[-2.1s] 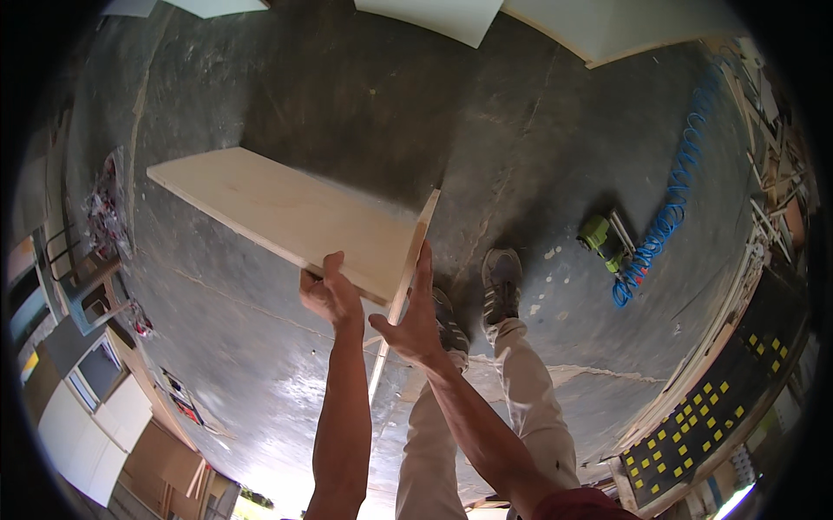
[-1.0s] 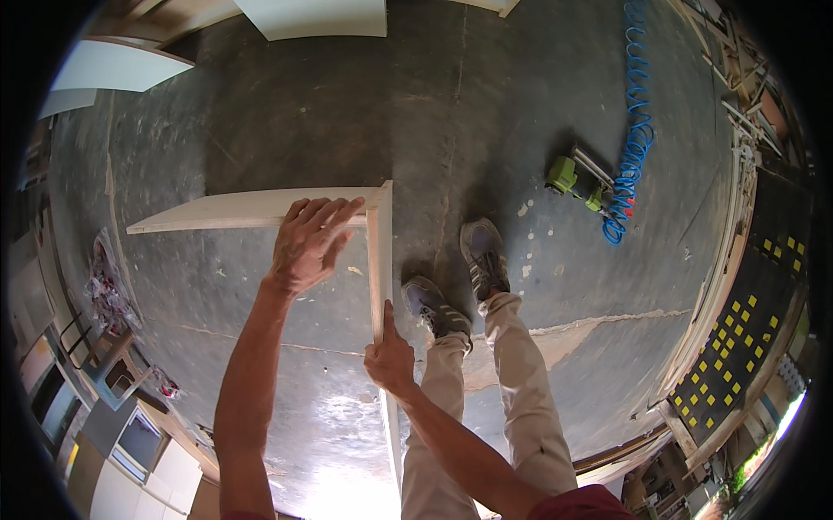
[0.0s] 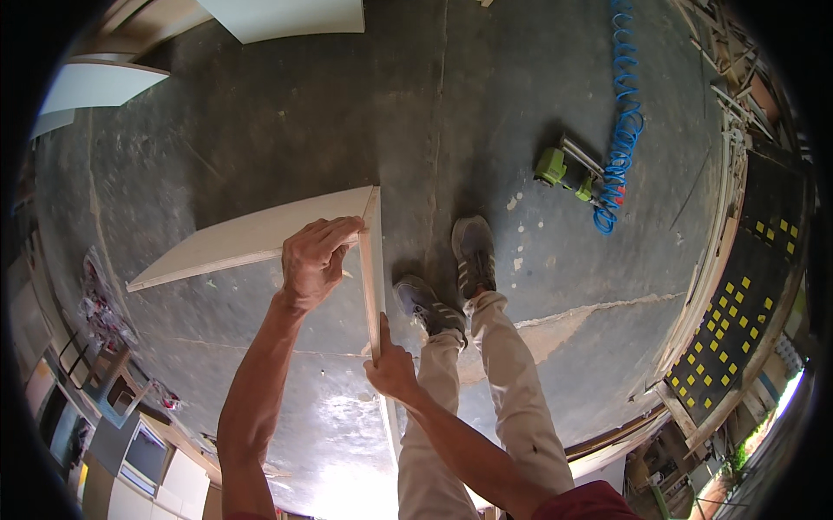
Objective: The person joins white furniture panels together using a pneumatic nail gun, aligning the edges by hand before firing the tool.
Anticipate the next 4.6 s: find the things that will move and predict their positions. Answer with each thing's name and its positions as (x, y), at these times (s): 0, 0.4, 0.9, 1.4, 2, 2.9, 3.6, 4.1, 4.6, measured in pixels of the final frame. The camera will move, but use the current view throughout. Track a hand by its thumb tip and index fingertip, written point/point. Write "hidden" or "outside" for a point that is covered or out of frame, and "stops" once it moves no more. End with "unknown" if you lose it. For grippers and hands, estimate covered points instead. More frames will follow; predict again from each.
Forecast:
short white-faced plywood panel: (258, 235) (257, 227) (256, 220) (273, 213) (315, 200) (284, 212) stops
long white plywood panel: (377, 331) (378, 332) (376, 325) (381, 314) stops
green pneumatic nail gun: (565, 169) (565, 169) (565, 169) (565, 169) (565, 169) (455, 238) stops
blue coiled air hose: (627, 123) (627, 123) (627, 123) (627, 123) (627, 123) (486, 154) (490, 155) (500, 164) (495, 161)
left hand: (347, 240)/(360, 222) (344, 242)/(361, 226) (342, 247)/(357, 229) (333, 258)/(353, 244) (330, 251)/(352, 243) (333, 256)/(352, 243) (332, 258)/(352, 243) (332, 262)/(351, 243) (337, 253)/(349, 246)
right hand: (372, 362)/(390, 311) (370, 364)/(390, 313) (365, 370)/(385, 318) (361, 379)/(379, 322) (574, 201)/(583, 178) (465, 295)/(437, 271) (454, 300)/(427, 278) stops

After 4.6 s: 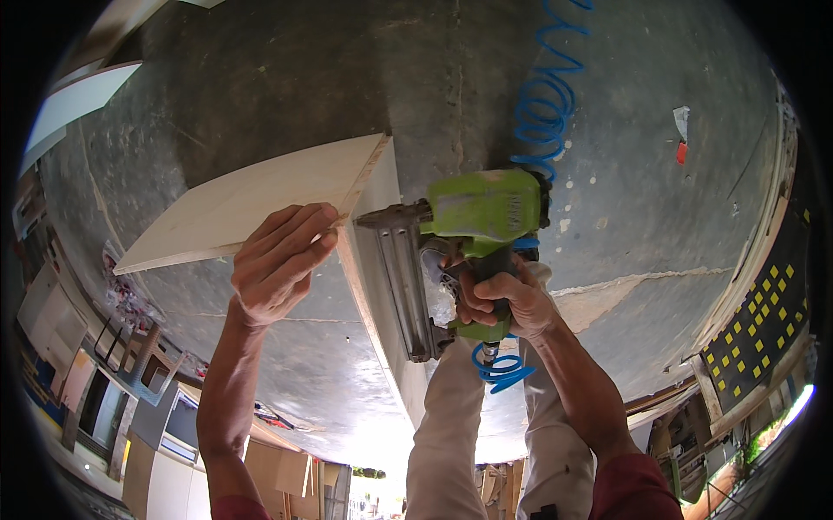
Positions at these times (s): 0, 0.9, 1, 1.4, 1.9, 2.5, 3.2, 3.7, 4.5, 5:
short white-faced plywood panel: (250, 199) (252, 200) (253, 200) (253, 199) (256, 196) (247, 190) (259, 185) stops
green pneumatic nail gun: (469, 237) (472, 237) (477, 235) (471, 231) (495, 215) (454, 155) (451, 156) (451, 157) (453, 159) (458, 164)
blue coiled air hose: (544, 107) (563, 116) (566, 116) (549, 109) (561, 114) (565, 94) (561, 101) (562, 100) (563, 103) (568, 106)
left hand: (324, 240)/(335, 233) (320, 242)/(340, 232) (321, 241)/(340, 232) (319, 241)/(339, 234) (320, 237)/(331, 206) (311, 233)/(349, 186) (313, 230)/(351, 186) (313, 233)/(350, 185) (318, 229)/(351, 186) (322, 227)/(342, 189)
right hand: (482, 288)/(450, 265) (478, 288)/(445, 265) (480, 285)/(447, 262) (476, 283)/(443, 260) (493, 262)/(469, 239) (455, 179)/(443, 171) (446, 177)/(431, 172) (446, 179)/(431, 174) (447, 182)/(431, 176) (451, 191)/(435, 186)

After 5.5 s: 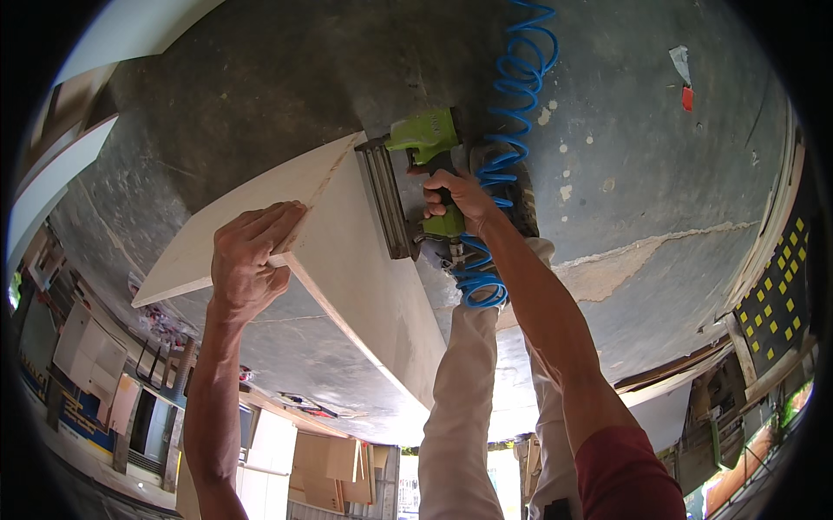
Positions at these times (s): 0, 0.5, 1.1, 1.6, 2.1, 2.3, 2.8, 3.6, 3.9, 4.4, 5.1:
green pneumatic nail gun: (419, 156) (420, 156) (419, 164) (417, 172) (419, 175) (418, 173) (418, 176) (416, 197) (418, 196) stops
blue coiled air hose: (521, 71) (522, 73) (518, 76) (510, 77) stops
left hand: (299, 245)/(300, 205) (297, 243)/(300, 204) (296, 243)/(299, 203) (296, 245)/(298, 203) (294, 244)/(298, 202) (289, 244)/(300, 203) (292, 240)/(301, 204) (279, 248)/(295, 186) (281, 247)/(293, 184) (293, 242)/(293, 180) (287, 241)/(294, 181)
right hand: (429, 180)/(412, 176) (430, 182)/(413, 178) (431, 197)/(411, 187) (431, 209)/(409, 197) (432, 215)/(410, 202) (431, 213)/(409, 200) (431, 214)/(410, 202) (433, 242)/(405, 227) (434, 240)/(408, 226) (437, 245)/(410, 231) (443, 239)/(420, 224)

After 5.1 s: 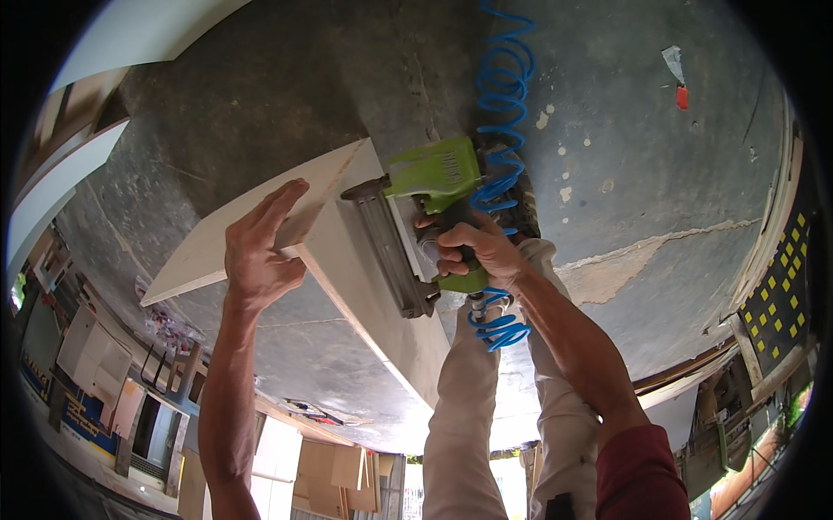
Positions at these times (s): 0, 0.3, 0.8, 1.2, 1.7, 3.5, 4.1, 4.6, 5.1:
short white-faced plywood panel: (237, 213) (232, 230) (225, 232) stops
green pneumatic nail gun: (426, 198) (538, 146) (663, 210) (677, 277) (701, 275) (651, 361) (592, 415) (556, 430) (565, 427)
short white-faced plywood panel: (143, 32) (143, 32) (143, 32) (143, 32) (173, 91) (412, 486) (417, 459) (385, 437) (367, 411)
blue coiled air hose: (504, 84) (568, 54) (694, 21) (704, 14) hidden (764, 307) (678, 381) (637, 410) (643, 387)
left hand: (295, 240)/(302, 182) (312, 234)/(320, 192) (270, 191)/(267, 151) unknown
right hand: (444, 237)/(422, 223) (532, 190)/(527, 173) (670, 249)/(683, 232) (677, 311)/(686, 314) (694, 312)/(700, 316) (646, 377)/(655, 372) (597, 422)/(602, 415) (561, 440)/(569, 431) (569, 437)/(578, 431)

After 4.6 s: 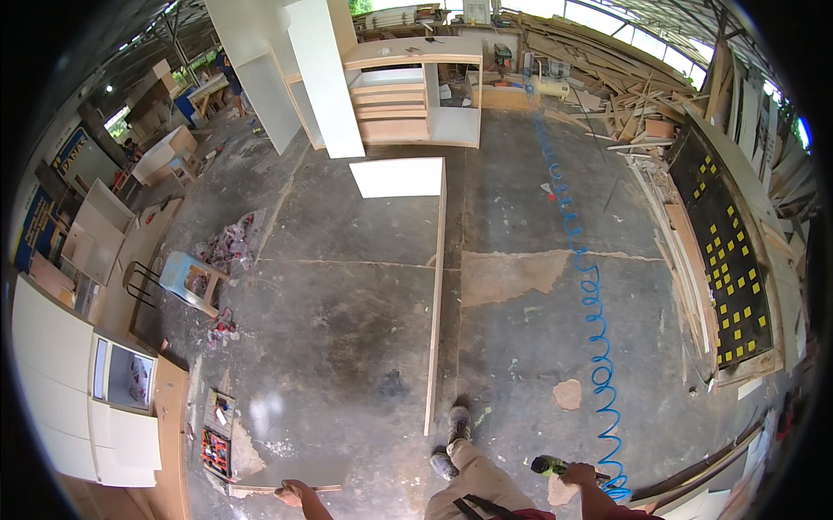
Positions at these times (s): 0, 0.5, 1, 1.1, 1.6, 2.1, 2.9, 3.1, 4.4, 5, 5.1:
green pneumatic nail gun: (549, 465) (562, 468) (542, 487) (540, 490) (537, 487) (524, 490) (504, 452) (491, 426) (475, 426) (463, 427) (461, 427)
short white-faced plywood panel: (289, 473) (293, 424) (286, 404) (285, 404) (298, 399) (330, 406) (362, 410) (361, 409) (376, 423) stops
blue coiled air hose: (588, 279) (582, 271) (578, 280) (574, 279) (577, 284) (566, 295) (552, 340) (534, 337) (506, 358) (483, 378) (484, 379)
left hand: (281, 480)/(284, 487) (279, 438)/(277, 445) (276, 416)/(278, 428) (278, 418)/(281, 430) (295, 405)/(258, 410) (341, 427)/(326, 416) (391, 434)/(397, 431) (388, 433)/(393, 430) (420, 433)/(421, 424) stops
right hand: (561, 478)/(569, 472) (572, 480)/(583, 469) (546, 501)/(563, 491) (543, 505)/(559, 495) (544, 498)/(553, 489) (531, 501)/(543, 491) (504, 462)/(519, 461) (495, 429)/(497, 434) (485, 428)/(478, 434) (476, 434)/(462, 435) (474, 435)/(461, 437)

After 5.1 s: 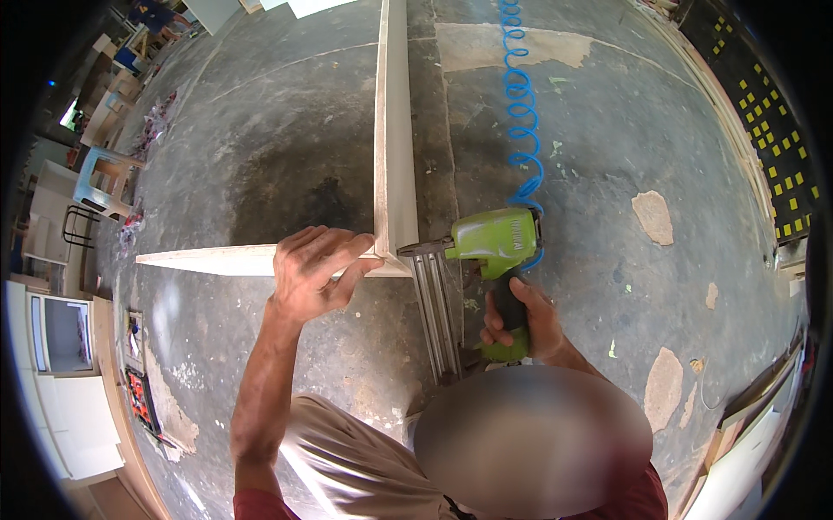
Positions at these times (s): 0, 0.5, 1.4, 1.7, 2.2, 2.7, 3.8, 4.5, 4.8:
green pneumatic nail gun: (484, 259) (486, 261) (494, 264) (498, 257) (493, 259) (492, 258) (507, 264) (469, 286) (468, 286)
short white-faced plywood panel: (254, 260) (254, 270) (257, 272) (259, 270) (259, 271) (259, 269) (265, 271) (269, 271) (273, 269)
blue coiled air hose: (521, 104) (521, 106) (520, 113) (525, 110) (524, 110) (522, 106) (541, 136) (533, 179) (532, 186)
left hand: (378, 264)/(365, 244) (377, 260)/(366, 247) (381, 260)/(373, 245) (382, 258)/(376, 244) (380, 259)/(368, 253) (380, 259)/(367, 253) (387, 263)/(376, 209) (381, 262)/(385, 210) (383, 264)/(386, 212)
right hand: (520, 275)/(486, 289) (515, 281)/(490, 288) (529, 281)/(480, 289) (532, 275)/(475, 275) (527, 278)/(473, 287) (525, 276)/(475, 288) (528, 275)/(502, 284) (481, 287)/(463, 300) (480, 287)/(460, 298)

